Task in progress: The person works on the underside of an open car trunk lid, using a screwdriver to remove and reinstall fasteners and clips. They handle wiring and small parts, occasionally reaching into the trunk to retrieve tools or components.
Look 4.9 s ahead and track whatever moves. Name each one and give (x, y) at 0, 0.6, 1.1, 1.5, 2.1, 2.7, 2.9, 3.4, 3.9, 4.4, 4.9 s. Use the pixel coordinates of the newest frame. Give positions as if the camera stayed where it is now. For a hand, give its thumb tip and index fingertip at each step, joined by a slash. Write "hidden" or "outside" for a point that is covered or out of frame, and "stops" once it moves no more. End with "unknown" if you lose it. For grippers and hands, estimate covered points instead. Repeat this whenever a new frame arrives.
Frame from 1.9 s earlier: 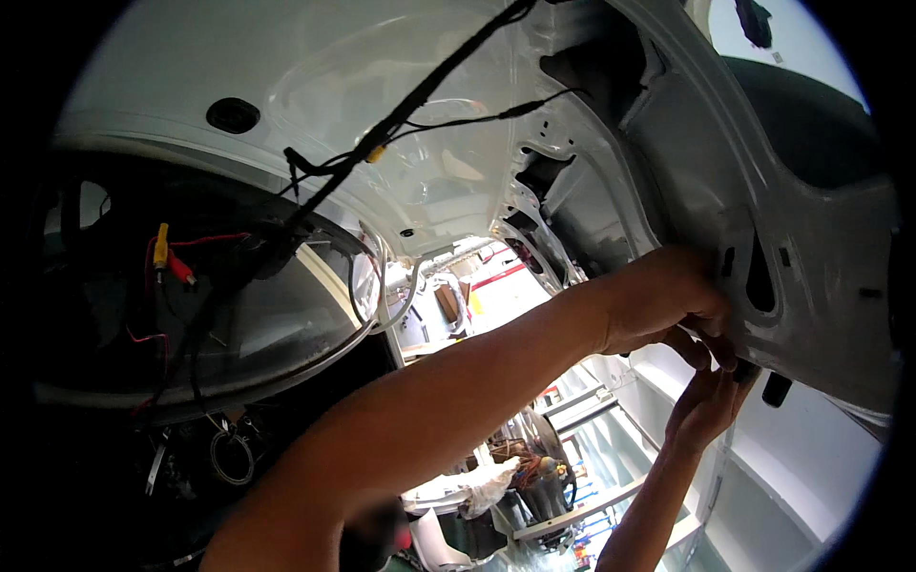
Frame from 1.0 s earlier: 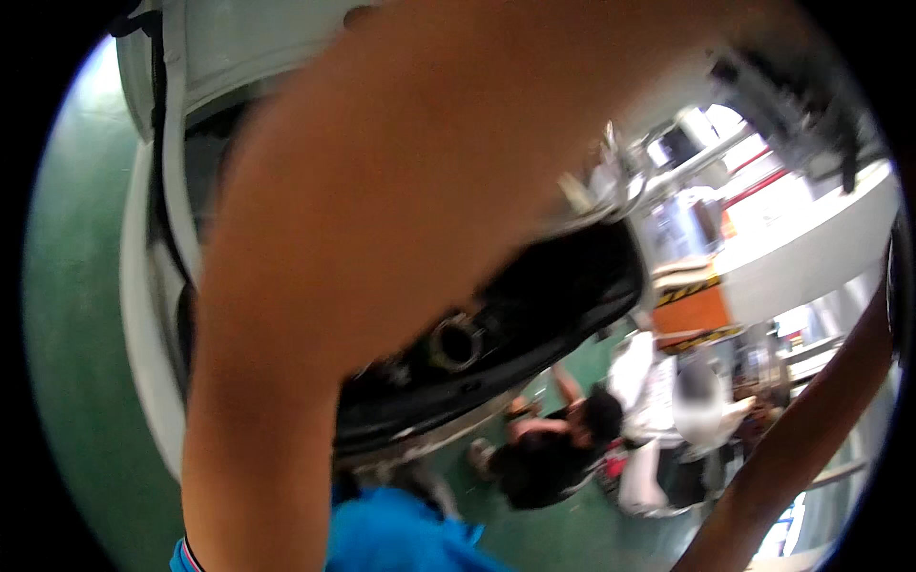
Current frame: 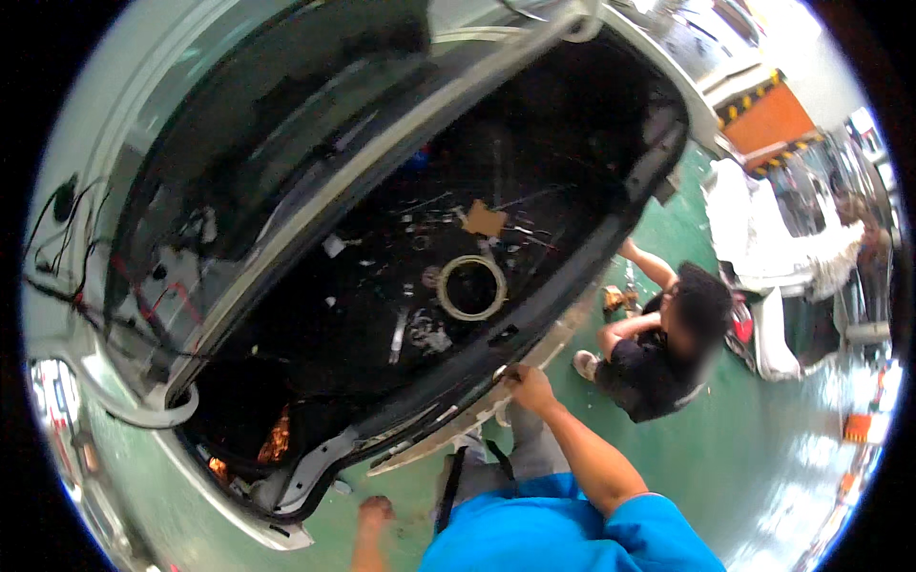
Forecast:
open yellow-green tin can: (471, 287) (471, 287) (471, 287) (471, 287) (494, 239) (459, 301) (467, 286) (459, 246) (451, 298) (460, 296) (473, 286)
left hand: (393, 508)/(388, 505) (435, 470)/(429, 467) (453, 455)/(444, 451) (475, 502)/(473, 500) (546, 535)/(547, 532) (534, 537)/(536, 533) (549, 526)/(551, 522) (574, 494)/(577, 488) (574, 477)/(576, 471) (499, 538)/(500, 534) (508, 528)/(508, 525)
right hand: (502, 379)/(505, 373) (564, 373)/(564, 373) (576, 373)/(575, 370) (582, 330)/(580, 326) (523, 250)/(523, 240) (497, 296)/(496, 284) (471, 296)/(465, 287) (446, 266)/(433, 259) (448, 311)/(442, 292) (485, 291)/(496, 265) (488, 274)/(504, 272)

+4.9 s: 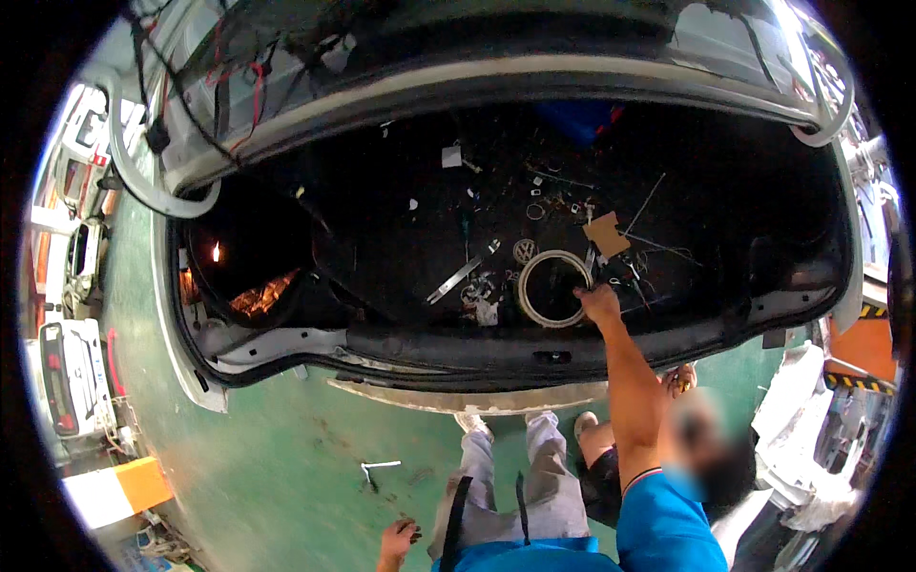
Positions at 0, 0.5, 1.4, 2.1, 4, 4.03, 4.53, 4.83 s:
open yellow-green tin can: (555, 289) (497, 222) (507, 200) (507, 200) (490, 204) (508, 188) (506, 198) (506, 198)
left hand: (411, 524)/(412, 520) (404, 520)/(404, 514) (477, 335)/(466, 319) (488, 335)/(481, 331) (495, 335)/(487, 336) (497, 335)/(488, 336) (514, 359)/(507, 342) (504, 339)/(496, 335)
right hand: (574, 288)/(589, 297) (513, 232)/(515, 253) (581, 235)/(585, 228) (558, 195)/(559, 185) (482, 187)/(482, 173) (472, 188)/(472, 175) (406, 180)/(413, 166) (427, 186)/(428, 179)

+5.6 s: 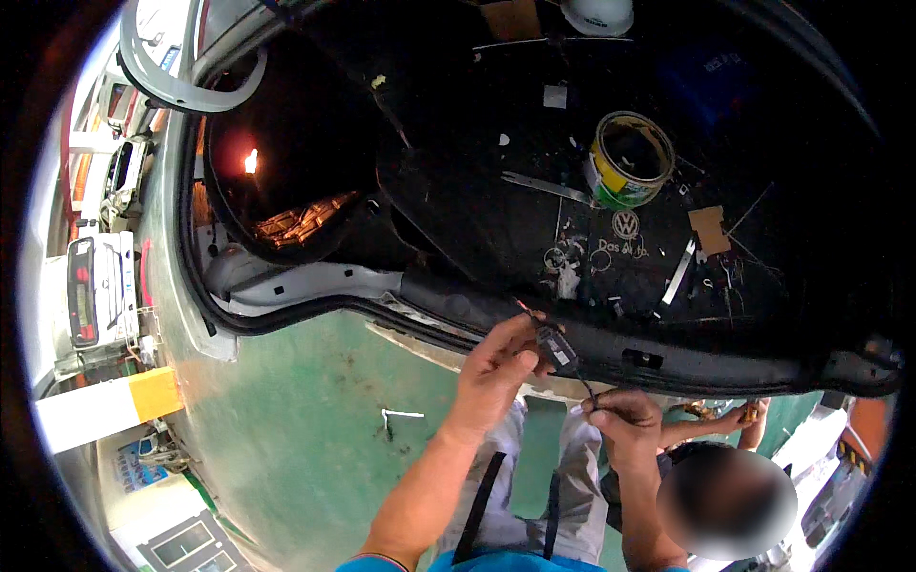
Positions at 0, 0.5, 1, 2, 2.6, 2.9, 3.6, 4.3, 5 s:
open yellow-green tin can: (630, 160) (630, 160) (630, 160) (630, 160) (630, 160) (630, 160) (630, 160) (625, 157) (617, 138)
small black wired module with white label: (557, 347) (539, 370) (522, 360) (521, 348) (542, 224) hidden hidden hidden hidden
left hand: (529, 355)/(534, 317) (509, 351)/(521, 333) (490, 339)/(497, 327) (486, 327)/(488, 327) (516, 206)/(515, 213) (495, 49)/(497, 51) (548, 299)/(547, 291) (590, 189)/(595, 149) (602, 184)/(599, 149)
right hand: (595, 413)/(601, 402) (589, 424)/(593, 409) (601, 411)/(588, 397) (605, 380)/(598, 368) (678, 321)/(685, 319) (675, 322)/(681, 321) (668, 327)/(674, 329) (660, 328)/(671, 329) (666, 323)/(677, 317)

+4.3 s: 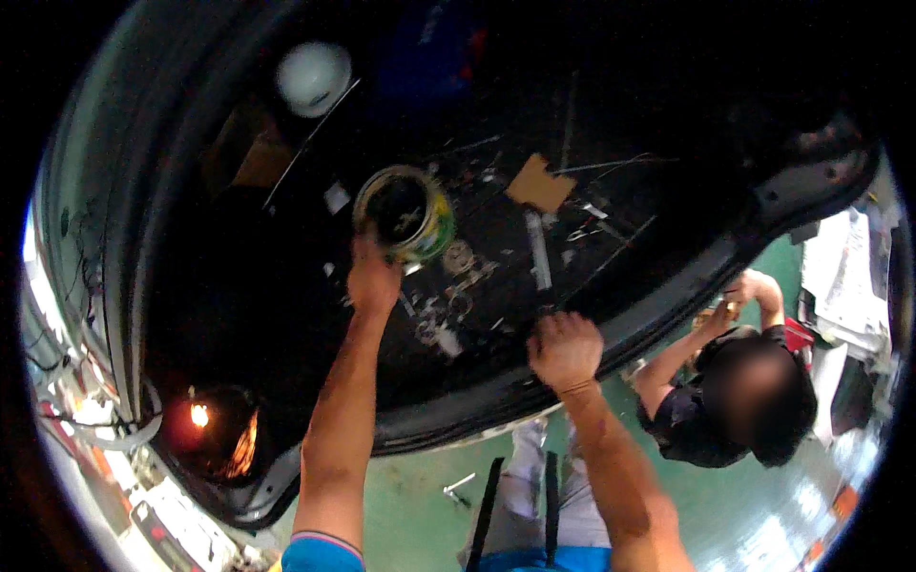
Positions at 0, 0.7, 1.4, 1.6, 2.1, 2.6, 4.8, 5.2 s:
left hand: (400, 265)/(377, 232) (399, 259)/(375, 234) (267, 481)/(257, 462) (360, 380)/(353, 366) (421, 300)/(419, 305) (236, 501)/(222, 474) unknown
right hand: (536, 335)/(547, 329) (541, 325)/(550, 310) (547, 307)/(557, 297) (548, 314)/(556, 303) (551, 325)/(561, 305) (480, 291)/(495, 291) (349, 408)/(345, 408) outside

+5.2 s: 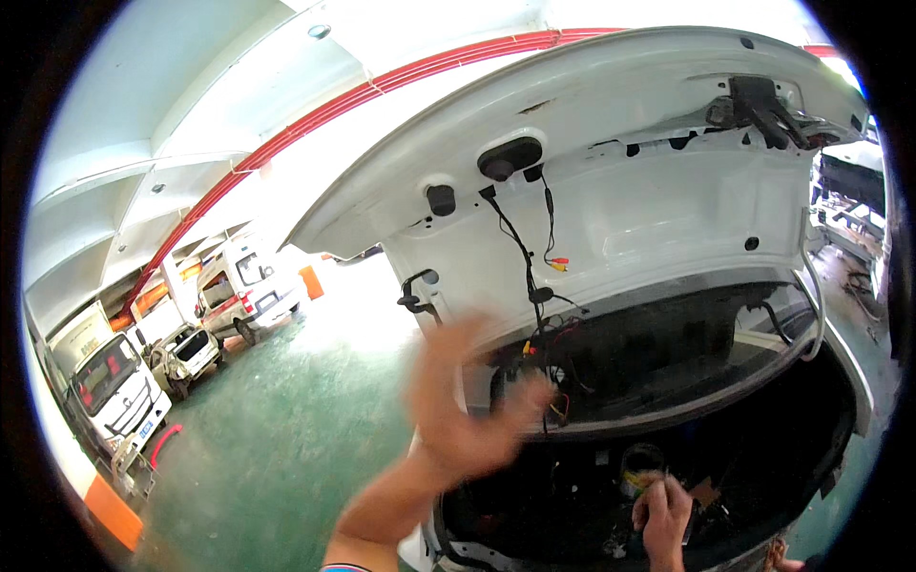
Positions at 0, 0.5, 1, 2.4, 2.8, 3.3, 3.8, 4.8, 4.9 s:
green-handled screwdriver: (651, 496) (599, 451) (594, 288) (573, 280) (574, 283) (568, 282) (575, 289) (572, 286) (570, 279)
left hand: (550, 378)/(518, 311) (557, 384)/(556, 376) (497, 201)/(456, 105) (488, 196)/(459, 105) (502, 199)/(450, 105) (508, 196)/(444, 113) (551, 236)/(533, 241) (549, 202)/(572, 205) (545, 200)/(568, 203)
right hand: (648, 487)/(637, 487) (600, 482)/(608, 427) (609, 335)/(617, 281) (599, 293)/(547, 267) (591, 312)/(581, 264) (599, 308)/(567, 270) (565, 318)/(600, 255) (557, 360)/(581, 296) (570, 355)/(565, 304)

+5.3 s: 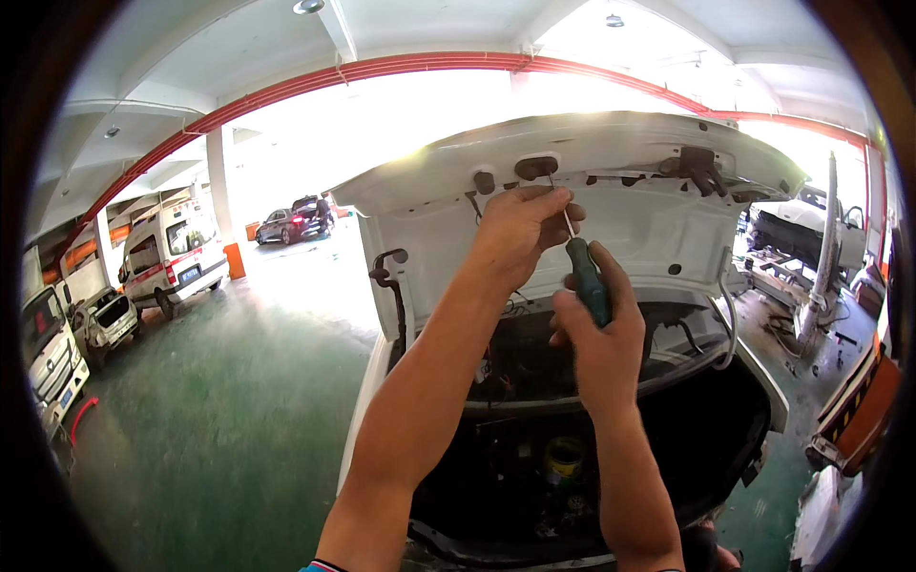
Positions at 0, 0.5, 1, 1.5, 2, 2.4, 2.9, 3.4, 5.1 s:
green-handled screwdriver: (575, 243) (576, 247) (582, 247) (584, 264) (618, 247) (596, 171) (594, 180) (593, 179) (580, 206)
black oval license plate lamp: (535, 167) (535, 167) (535, 167) (535, 167) (535, 167) (537, 171) (555, 185) (566, 181) (559, 187)
left hand: (562, 189)/(572, 196) (559, 186)/(573, 192) (552, 182)/(569, 185) (539, 178)/(555, 175) (513, 196)/(521, 191) (491, 250)/(498, 246) (478, 299)/(490, 293) (520, 183)/(527, 201) (524, 200)/(533, 174)
right hand: (576, 291)/(587, 253) (589, 287)/(586, 257) (592, 279)/(594, 251) (592, 298)/(597, 268) (582, 261)/(587, 241) (554, 180)/(560, 168) (557, 199)/(559, 184) (565, 200)/(557, 185) (546, 203)/(552, 192)

